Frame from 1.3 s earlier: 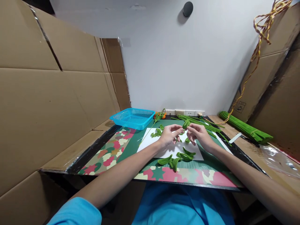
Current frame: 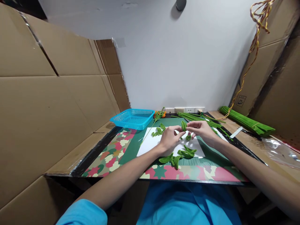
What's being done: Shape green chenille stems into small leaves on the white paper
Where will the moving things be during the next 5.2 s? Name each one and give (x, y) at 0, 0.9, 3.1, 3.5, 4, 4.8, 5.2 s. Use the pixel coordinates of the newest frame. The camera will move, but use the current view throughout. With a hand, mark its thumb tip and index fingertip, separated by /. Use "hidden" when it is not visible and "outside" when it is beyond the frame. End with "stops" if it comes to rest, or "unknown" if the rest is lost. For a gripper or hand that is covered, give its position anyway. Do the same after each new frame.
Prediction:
green chenille leaf: (183, 126) (184, 124) (189, 138) stops
short green chenille stem: hidden hidden hidden (168, 117) (177, 125) (180, 126) (180, 125)
left hand: (186, 132)/(185, 134) (187, 130)/(185, 130) (178, 128)/(179, 131) (173, 121)/(171, 119) (182, 126)/(180, 135) (183, 123)/(180, 128) (183, 124)/(182, 128)
right hand: (186, 129)/(186, 128) (187, 127)/(187, 127) (168, 112)/(171, 118) (179, 105)/(168, 115) (183, 129)/(179, 122) (186, 131)/(185, 134) (184, 131)/(185, 134)

